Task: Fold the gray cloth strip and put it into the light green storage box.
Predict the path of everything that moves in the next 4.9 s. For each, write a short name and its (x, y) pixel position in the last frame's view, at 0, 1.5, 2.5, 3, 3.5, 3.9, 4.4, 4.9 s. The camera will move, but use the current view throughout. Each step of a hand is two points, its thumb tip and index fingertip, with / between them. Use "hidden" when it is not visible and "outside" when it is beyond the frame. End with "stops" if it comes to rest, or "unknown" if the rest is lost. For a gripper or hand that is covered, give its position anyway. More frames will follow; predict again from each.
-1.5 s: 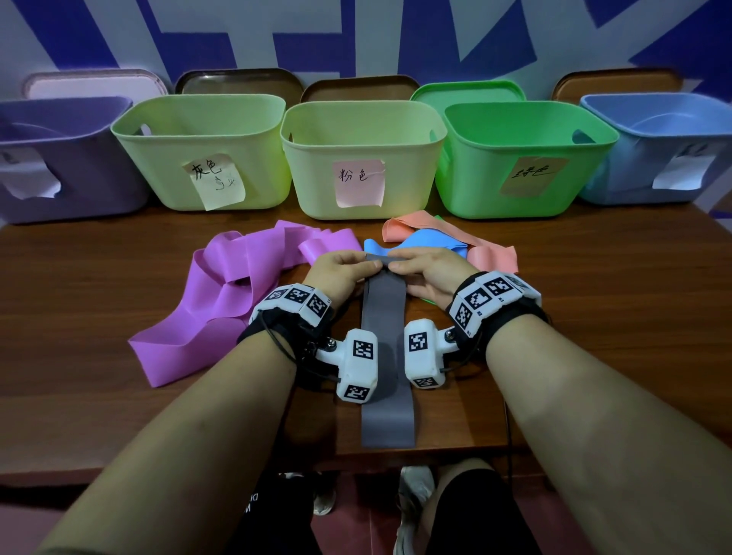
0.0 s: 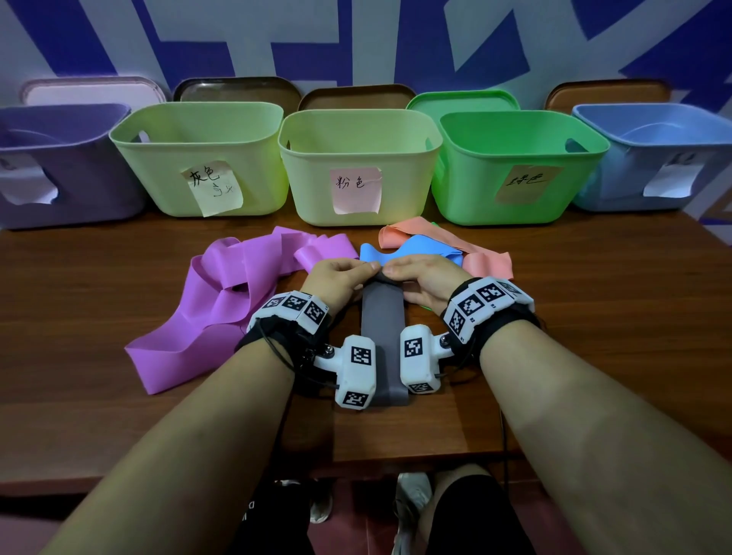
gray cloth strip: (383, 326) (378, 319) (382, 319) (381, 318) (382, 308) (382, 302) (374, 296) (369, 293)
right hand: (383, 271)/(378, 268) (383, 269)/(376, 262) (384, 274)/(374, 268) (382, 270)/(376, 269) (384, 256)/(376, 260) (393, 270)/(380, 261) (383, 257)/(382, 260) (378, 263)/(376, 263)

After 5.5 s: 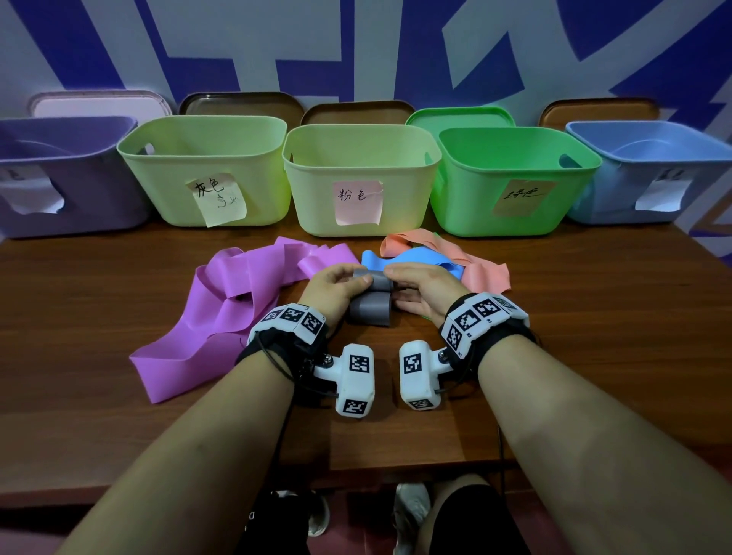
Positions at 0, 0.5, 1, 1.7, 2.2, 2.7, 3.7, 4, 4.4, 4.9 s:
gray cloth strip: (372, 296) (377, 291) (376, 287) (374, 253) (382, 213) (411, 204) (413, 204) (411, 182) (411, 145) (391, 147)
left hand: (369, 280)/(369, 272) (375, 274)/(376, 274) (370, 281)/(368, 271) (368, 247)/(350, 258) (380, 222)/(350, 245) (413, 215)/(390, 198) (397, 199)/(386, 184) (405, 194)/(392, 150) (396, 161)/(397, 98) (379, 171)/(380, 116)
right hand: (384, 271)/(381, 269) (386, 278)/(383, 266) (384, 272)/(382, 271) (389, 240)/(385, 237) (410, 196)/(404, 192) (434, 216)/(427, 177) (436, 207)/(427, 164) (435, 186)/(420, 150) (419, 157)/(426, 123) (413, 160)/(403, 118)

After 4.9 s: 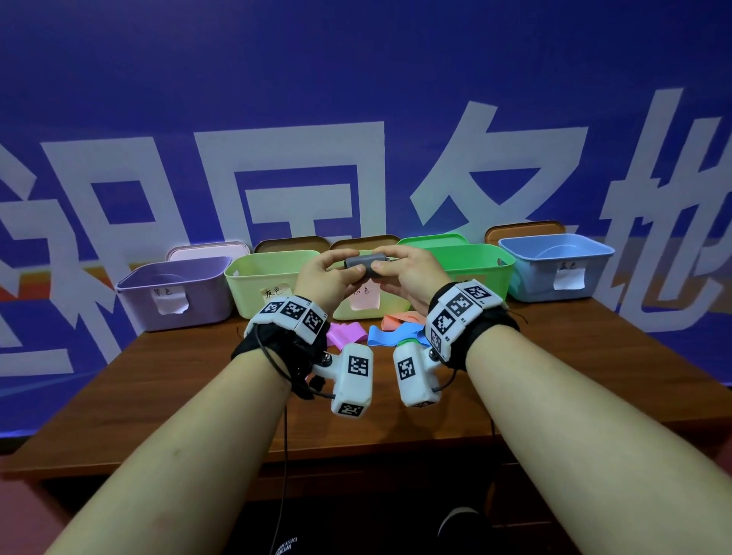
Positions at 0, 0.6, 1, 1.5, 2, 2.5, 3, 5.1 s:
gray cloth strip: (365, 263) (347, 259) (339, 242) (334, 187) (311, 176) (279, 215) (265, 245) (275, 290)
left hand: (361, 271)/(360, 254) (340, 264)/(339, 253) (333, 244)/(332, 234) (331, 186)/(331, 175) (312, 174)/(307, 165) (274, 214)/(270, 209) (261, 242)/(256, 238) (269, 265)/(270, 264)
right hand: (373, 267)/(369, 254) (353, 258)/(355, 249) (342, 240)/(343, 235) (337, 182)/(337, 177) (313, 169)/(312, 165) (283, 205)/(285, 206) (269, 234)/(267, 233) (275, 276)/(284, 284)

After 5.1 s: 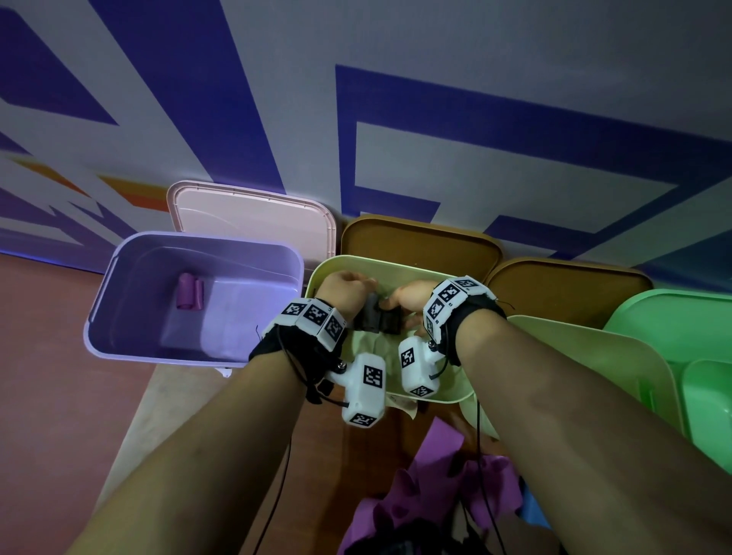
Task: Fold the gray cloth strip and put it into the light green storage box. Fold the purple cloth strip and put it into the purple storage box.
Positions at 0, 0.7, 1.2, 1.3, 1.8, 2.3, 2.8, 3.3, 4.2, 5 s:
purple cloth strip: (460, 471) (460, 471) (460, 471) (460, 471) (460, 471) (460, 471) (464, 477) outside outside outside
left hand: (373, 280)/(375, 286) (378, 279)/(375, 284) (409, 309)/(409, 311) (430, 329)/(427, 332) (506, 450)/(514, 466) (473, 469)/(476, 481) (470, 477)/(477, 490) outside outside outside
right hand: (382, 308)/(390, 306) (390, 298)/(396, 298) (438, 319)/(427, 314) (474, 339)/(455, 327) (574, 487)/(558, 487) (493, 493)/(483, 482) (485, 513)/(485, 508) outside outside outside

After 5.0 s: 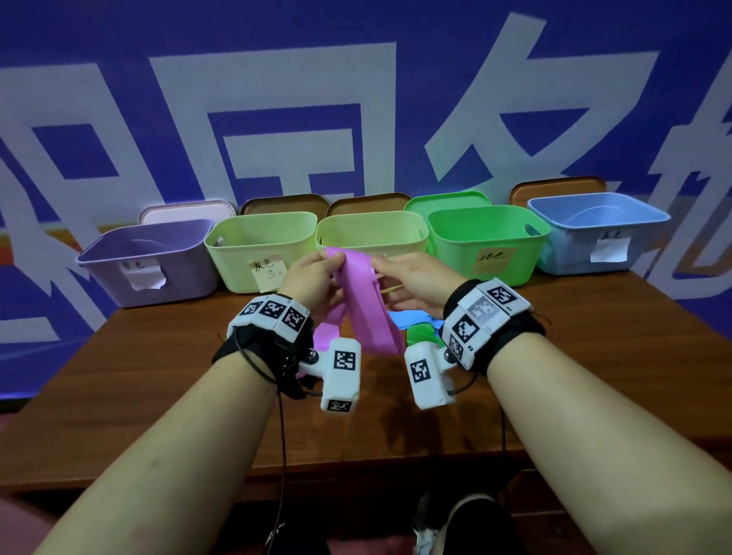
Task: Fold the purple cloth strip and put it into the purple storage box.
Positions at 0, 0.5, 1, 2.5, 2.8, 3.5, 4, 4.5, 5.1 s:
purple cloth strip: (365, 300) (354, 299) (366, 300) (368, 290) (364, 305) (368, 306) (370, 320) (351, 294) (351, 294)
left hand: (341, 258)/(338, 263) (336, 263)/(333, 269) (338, 282)/(337, 285) (350, 182)/(350, 191) (357, 192)/(358, 200) (358, 223)/(360, 222) (357, 226)/(358, 222) (349, 237)/(353, 226) (344, 235)/(343, 225)
right hand: (366, 260)/(361, 279) (362, 289)/(359, 289) (408, 266)/(395, 262) (358, 181)/(354, 191) (364, 195)/(358, 196) (364, 226)/(358, 214) (362, 231)/(355, 222) (357, 230)/(350, 228) (355, 227)/(349, 223)

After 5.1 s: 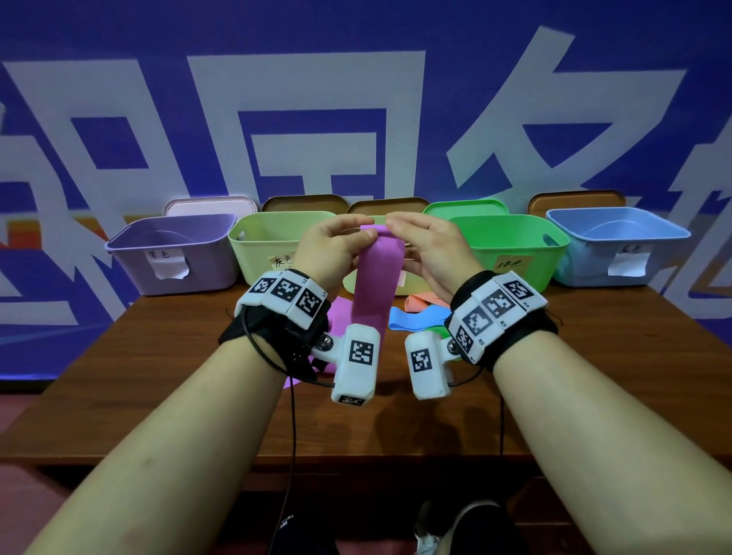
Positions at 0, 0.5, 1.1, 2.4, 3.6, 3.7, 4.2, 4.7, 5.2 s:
purple cloth strip: (376, 292) (388, 302) (383, 295) (376, 288) (377, 287) (375, 281) (377, 274) (373, 271) (372, 267)
left hand: (375, 234)/(375, 224) (374, 234)/(376, 226) (375, 233)/(377, 223) (380, 247)/(387, 241) (372, 240)/(382, 241) (369, 235)/(382, 240) (370, 229)/(380, 241) (366, 239)/(370, 234) (371, 242)/(374, 240)
right hand: (386, 227)/(381, 223) (383, 225)/(378, 220) (384, 223)/(377, 220) (387, 232)/(384, 222) (384, 249)/(376, 228) (384, 249)/(374, 230) (379, 232)/(376, 225) (374, 234)/(370, 234) (378, 228)/(371, 233)

